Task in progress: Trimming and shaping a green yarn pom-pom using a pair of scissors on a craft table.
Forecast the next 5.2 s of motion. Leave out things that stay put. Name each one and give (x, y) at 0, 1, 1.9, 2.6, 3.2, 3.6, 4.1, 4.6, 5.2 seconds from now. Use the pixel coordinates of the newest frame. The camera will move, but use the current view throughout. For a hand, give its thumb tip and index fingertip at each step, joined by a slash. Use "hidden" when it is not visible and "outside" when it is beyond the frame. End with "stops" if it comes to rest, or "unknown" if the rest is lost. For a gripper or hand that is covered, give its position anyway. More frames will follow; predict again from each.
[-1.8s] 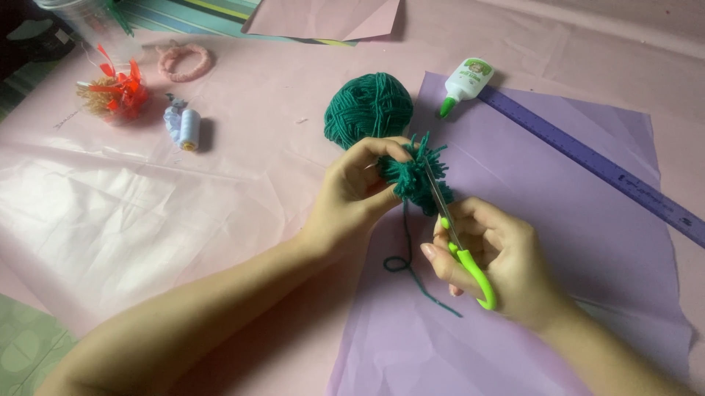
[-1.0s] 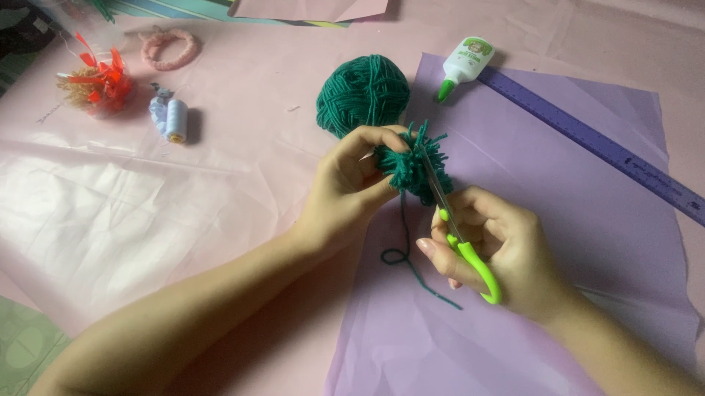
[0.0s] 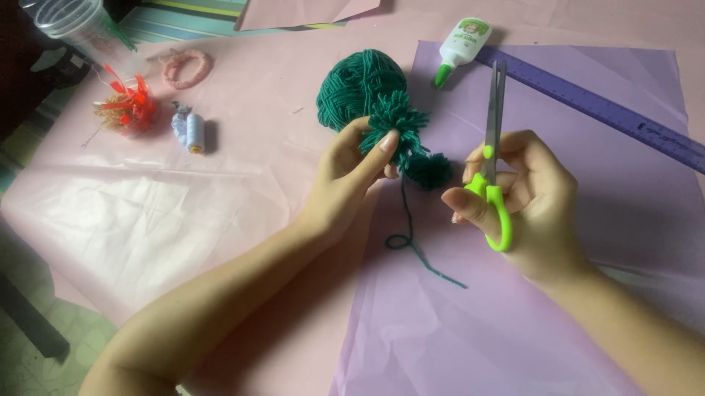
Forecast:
green yarn pom-pom: (394, 129) (399, 130) (416, 146) (409, 141) stops
green-handled scissors: (490, 157) (475, 173) (462, 188) stops
left hand: (392, 137)/(389, 142) (384, 135)/(388, 141) (403, 151)/(409, 140) (398, 147)/(402, 132) (397, 147)/(403, 132) stops
right hand: (451, 200)/(482, 163) (444, 192)/(446, 208) (418, 212)/(467, 217) (435, 205)/(462, 224) (423, 211)/(461, 219) (420, 213)/(461, 218) (423, 215)/(460, 219) (438, 208)/(457, 227) (425, 211)/(461, 223)

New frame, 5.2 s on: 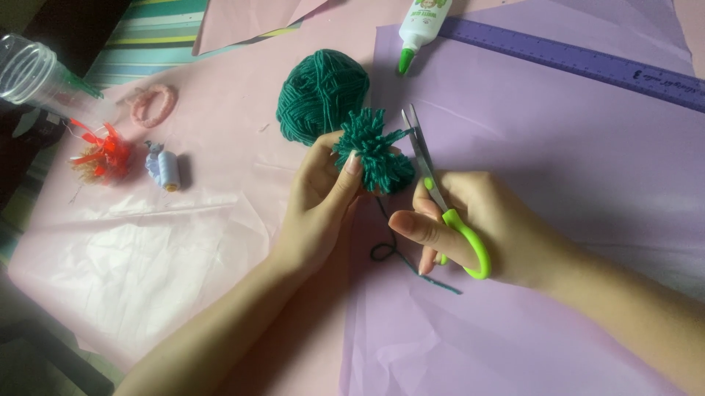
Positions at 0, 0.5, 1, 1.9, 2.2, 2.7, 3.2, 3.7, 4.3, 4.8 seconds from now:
green yarn pom-pom: (369, 148) (367, 148) (357, 143) (386, 173) (394, 175) (395, 163) (391, 164) (397, 184) (391, 174) (401, 178)
green-handled scissors: (432, 188) (434, 184) (449, 174) (462, 163) (468, 154) (476, 144) (472, 150) (470, 153) (476, 148) (475, 147)
left hand: (356, 159)/(365, 141) (353, 158)/(365, 141) (344, 149)/(351, 140) (384, 208)/(368, 155) (364, 214)/(378, 161) (374, 183)/(380, 156) (377, 187)/(356, 183) (373, 183)/(364, 193) (385, 193)/(367, 175) (385, 197)/(378, 182)
right hand: (394, 224)/(441, 227) (396, 225)/(441, 220) (400, 222)/(404, 182) (404, 220)/(415, 155) (415, 201)/(426, 155) (425, 175)/(427, 136) (406, 204)/(422, 150) (416, 192)/(424, 167) (420, 185)/(433, 166) (418, 184)/(430, 159)

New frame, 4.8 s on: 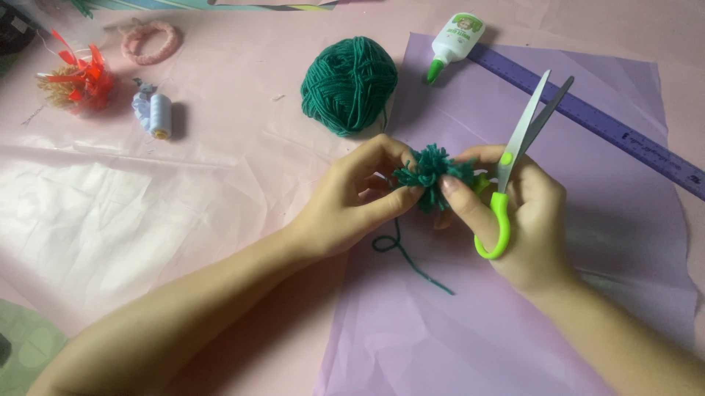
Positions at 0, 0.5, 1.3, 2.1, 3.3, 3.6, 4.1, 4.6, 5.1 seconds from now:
green yarn pom-pom: (431, 176) (419, 176) (409, 170) (418, 194) (423, 197) (426, 184) (432, 174) (431, 180) (430, 180)
green-handled scissors: (506, 163) (499, 168) (506, 176) (504, 195) (497, 198) (506, 182) (503, 172) stops
left hand: (415, 191)/(409, 176) (439, 215)/(421, 139) (392, 184)/(399, 149) (393, 199)/(401, 189) (402, 201)/(394, 192) (414, 207)/(417, 165) (415, 188)/(424, 159) (416, 186)/(415, 177) (414, 187)/(413, 176)
right hand: (445, 186)/(459, 166) (441, 198)/(461, 177) (429, 204)/(456, 144) (440, 212)/(454, 190) (437, 219)/(453, 191) (444, 208)/(461, 179) (434, 200)/(456, 153) (440, 198)/(447, 167) (442, 198)/(456, 173)

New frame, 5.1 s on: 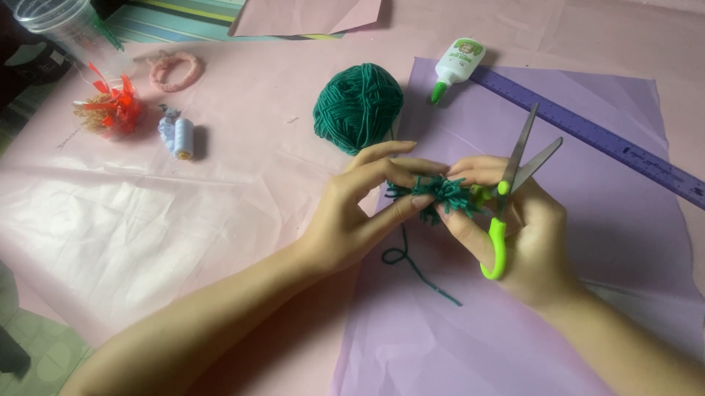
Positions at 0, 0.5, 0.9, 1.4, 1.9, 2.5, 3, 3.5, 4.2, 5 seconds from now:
green yarn pom-pom: (436, 195) (430, 199) (438, 194) (425, 194) (434, 188) (421, 176) (423, 178) (391, 142) (388, 139) (397, 153)
green-handled scissors: (503, 190) (497, 190) (507, 179) (503, 180) (515, 180) (519, 188) (529, 191) (510, 188) (458, 202) (455, 205)
left hand: (421, 201)/(420, 191) (421, 202)/(408, 198) (425, 199)/(424, 184) (431, 233)/(431, 161) (440, 224)/(433, 151) (420, 195)/(413, 181) (421, 195)/(412, 185) (391, 149)/(364, 160) (385, 146)/(356, 158) (391, 153)/(383, 159)
right hand: (448, 211)/(461, 187) (446, 212)/(459, 191) (450, 204)/(459, 182) (445, 199)/(459, 177) (449, 197)/(468, 178) (447, 206)/(480, 192) (460, 194)/(483, 193) (446, 217)/(469, 163) (430, 235)/(444, 219) (422, 228)/(453, 234)

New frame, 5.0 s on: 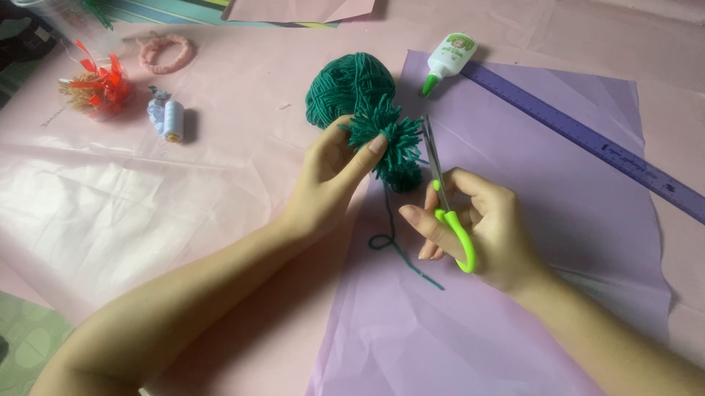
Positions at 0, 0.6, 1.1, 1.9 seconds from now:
left hand: (379, 138)/(372, 144) (382, 139)/(370, 148) (381, 140)/(368, 148) (382, 141)/(361, 153)

